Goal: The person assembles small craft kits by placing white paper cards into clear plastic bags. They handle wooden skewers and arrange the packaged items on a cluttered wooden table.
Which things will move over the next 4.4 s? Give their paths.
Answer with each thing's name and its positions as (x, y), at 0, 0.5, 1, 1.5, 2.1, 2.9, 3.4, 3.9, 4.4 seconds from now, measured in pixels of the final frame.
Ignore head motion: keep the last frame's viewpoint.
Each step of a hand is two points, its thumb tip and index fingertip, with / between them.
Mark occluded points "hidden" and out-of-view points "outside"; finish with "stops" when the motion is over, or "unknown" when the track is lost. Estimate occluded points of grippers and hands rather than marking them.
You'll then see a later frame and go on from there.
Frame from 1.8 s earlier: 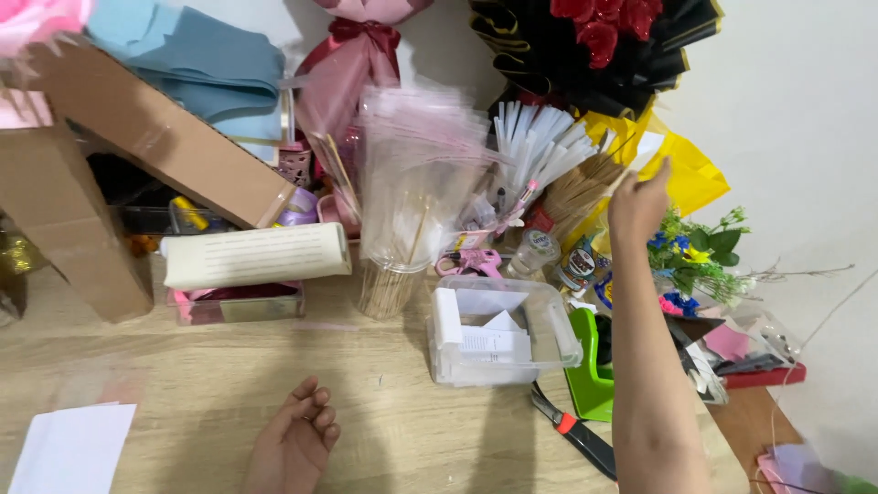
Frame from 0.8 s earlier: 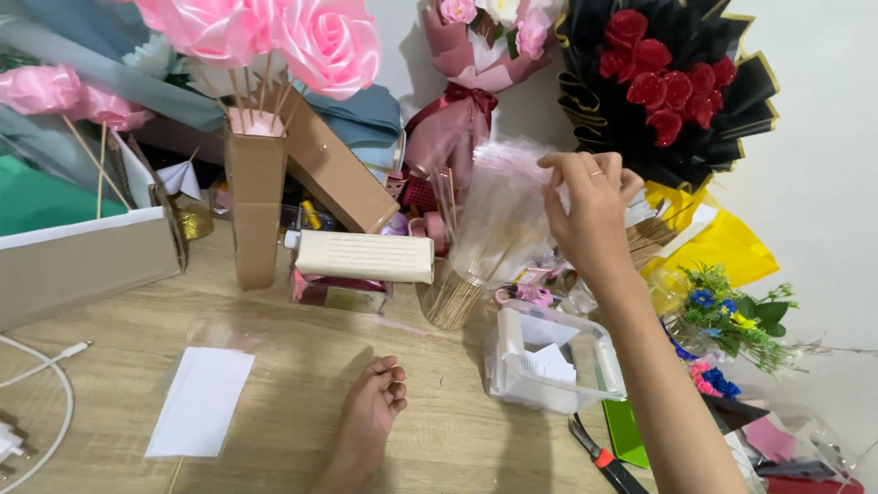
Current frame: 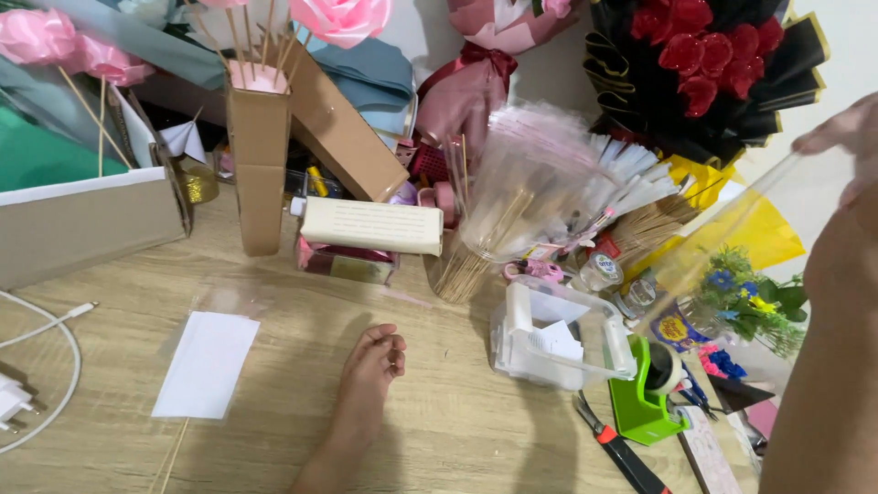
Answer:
clear plastic bag with wooden skewer: (713, 240) (456, 376) (417, 375) (448, 383) (423, 391) stops
white paper card: hidden hidden hidden hidden hidden hidden (563, 331) (585, 322) (584, 312)
left hand: (390, 346)/(399, 334) (443, 366)/(465, 363) (426, 353)/(421, 362) (405, 342)/(408, 330) (438, 359)/(435, 363) stops
right hand: outside/(819, 153) (472, 330)/(466, 328) (490, 345)/(493, 342) (454, 399)/(460, 377) (558, 316)/(553, 305) (547, 333)/(549, 323) (562, 323)/(561, 315) (590, 332)/(605, 322) (589, 328)/(609, 310)

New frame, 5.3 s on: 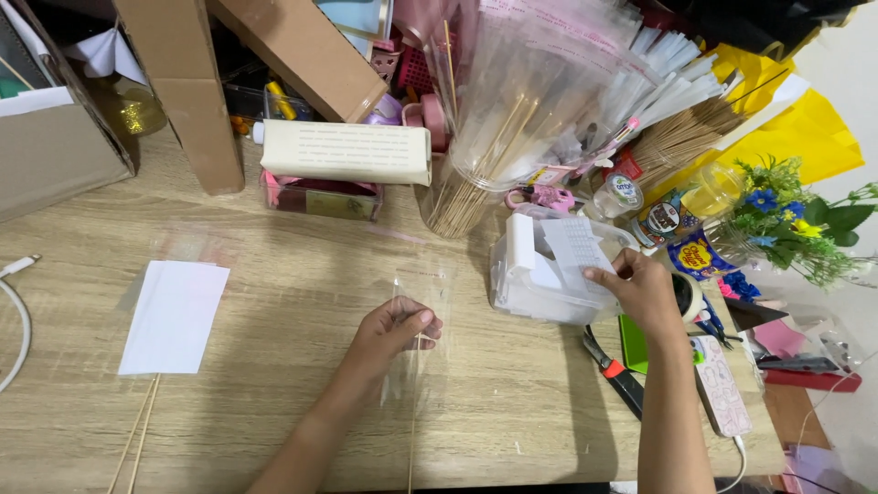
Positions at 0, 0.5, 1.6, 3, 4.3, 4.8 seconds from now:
clear plastic bag with wooden skewer: (414, 349) (413, 349) (426, 374) (415, 382) (416, 376) (413, 387)
white paper card: (578, 255) (583, 259) (488, 249) (455, 314) (418, 376) (413, 389)
left hand: (431, 314)/(433, 317) (429, 317)/(434, 323) (447, 342)/(452, 343) (450, 348)/(458, 346) (446, 344)/(446, 351) (447, 342)/(451, 348)
right hand: (589, 277)/(609, 283) (603, 263)/(600, 255) (517, 255)/(520, 245) (498, 282)/(489, 266) (483, 317)/(457, 329) (457, 349)/(444, 340)

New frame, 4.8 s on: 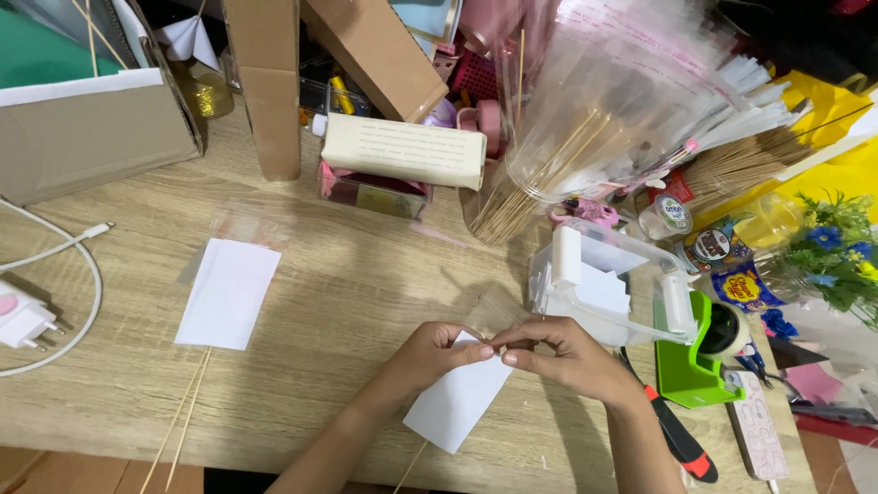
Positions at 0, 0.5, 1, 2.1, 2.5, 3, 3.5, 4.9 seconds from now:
clear plastic bag with wooden skewer: (460, 391) (487, 383) (246, 317) (227, 277) (217, 262) (194, 282) stops
white paper card: (460, 394) (488, 386) (245, 322) (228, 280) (218, 265) (194, 283) stops
clear plastic bag with wooden skewer: hidden hidden hidden hidden hidden hidden (613, 127) (449, 321)
left hand: (492, 350)/(494, 357) (493, 370)/(492, 373) (234, 300)/(236, 280) (257, 280)/(196, 234) (237, 264)/(185, 224) (423, 285)/(434, 255) (420, 285)/(435, 265) (430, 282)/(450, 283)
right hand: (502, 358)/(488, 348) (539, 353)/(545, 328) (521, 364)/(520, 340) (512, 369)/(507, 354) (512, 370)/(508, 357) (662, 211)/(652, 196) (655, 122)/(658, 132) (435, 323)/(443, 296)

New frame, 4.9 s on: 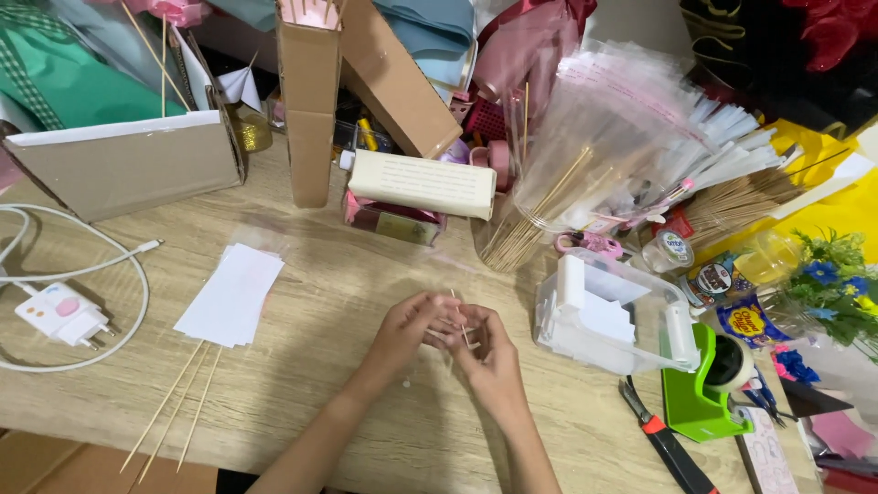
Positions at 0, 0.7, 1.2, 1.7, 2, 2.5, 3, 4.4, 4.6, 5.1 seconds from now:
clear plastic bag with wooden skewer: (460, 336) (450, 359) (440, 356) (443, 358) (449, 364) (459, 384) (448, 383) (447, 386) (443, 389) (434, 404)
white paper card: hidden hidden hidden (603, 302) (631, 290) (538, 290) (504, 332) (449, 385) (442, 391) (429, 409)
left hand: (444, 299)/(461, 302) (458, 320)/(460, 325) (461, 329)/(458, 327) (464, 328)/(457, 327) (461, 329)/(458, 331) (479, 355)/(477, 349) (480, 347)/(481, 352) (478, 352)/(476, 357) (475, 353)/(472, 359) (479, 357)/(483, 354)
right hand: (447, 337)/(455, 314) (521, 355)/(520, 339) (586, 327)/(587, 295) (589, 322)/(601, 298) (656, 287)/(648, 277) (547, 298)/(559, 291) (523, 339)/(523, 323) (515, 320)/(495, 352) (507, 326)/(487, 356) (482, 372)/(470, 368)

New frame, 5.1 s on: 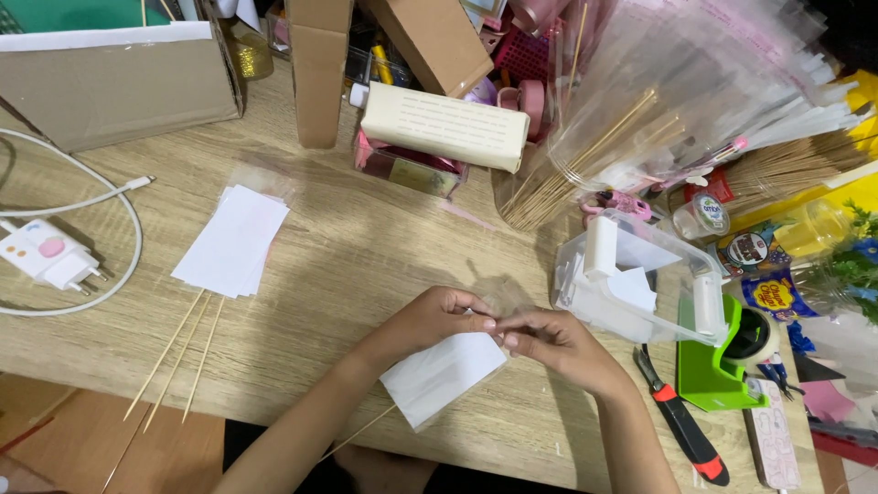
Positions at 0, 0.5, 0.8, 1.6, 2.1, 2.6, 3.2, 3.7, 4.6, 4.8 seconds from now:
clear plastic bag with wooden skewer: (449, 370) (463, 329) (311, 242) (207, 241) stops
white paper card: (443, 375) (457, 333) (310, 245) (207, 242) stops
clear plastic bag with wooden skewer: hidden hidden hidden hidden hidden (669, 111) (596, 295) (492, 293) (473, 317) (475, 316)
left hand: (500, 324)/(501, 320) (475, 312)/(435, 315) (311, 215)/(286, 235) (342, 218)/(335, 187) (454, 254)/(467, 237) (450, 251)/(463, 235) (467, 246)/(483, 272) (479, 255)/(493, 235) (496, 272)/(494, 276) (496, 273)/(494, 276)
right hand: (503, 341)/(489, 336) (542, 316)/(548, 274) (522, 325)/(533, 291) (512, 332)/(521, 297) (710, 146)/(734, 125) (731, 67)/(742, 69) (606, 242)/(618, 228) (500, 287)/(494, 267) (607, 287)/(612, 269) (603, 293)/(606, 279)

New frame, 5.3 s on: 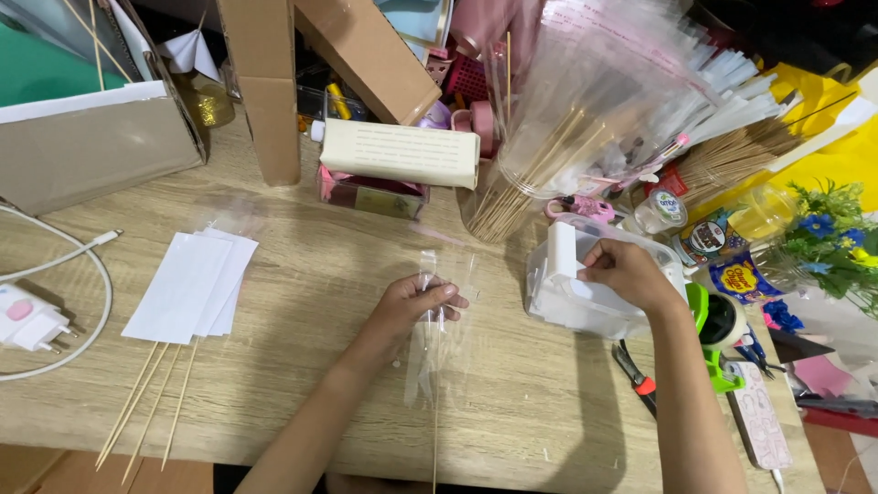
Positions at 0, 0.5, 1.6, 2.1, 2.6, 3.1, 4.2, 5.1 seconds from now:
clear plastic bag with wooden skewer: (438, 331) (438, 331) (436, 332) (435, 334) (436, 336) (441, 342) (441, 341) (433, 351)
white paper card: hidden hidden (603, 293) (600, 292) (630, 253) (512, 232) (494, 259) (460, 304)
left hand: (455, 286)/(456, 290) (454, 287)/(456, 292) (457, 288)/(457, 294) (455, 290)/(457, 295) (454, 293)/(459, 298) (462, 300)/(466, 303) (465, 306)/(469, 309) (465, 305)/(458, 317)
right hand: (582, 278)/(584, 266) (588, 263)/(586, 253) (601, 284)/(597, 279) (596, 304)/(593, 297) (649, 234)/(660, 211) (530, 244)/(566, 203) (516, 261)/(529, 216) (504, 265)/(489, 253)

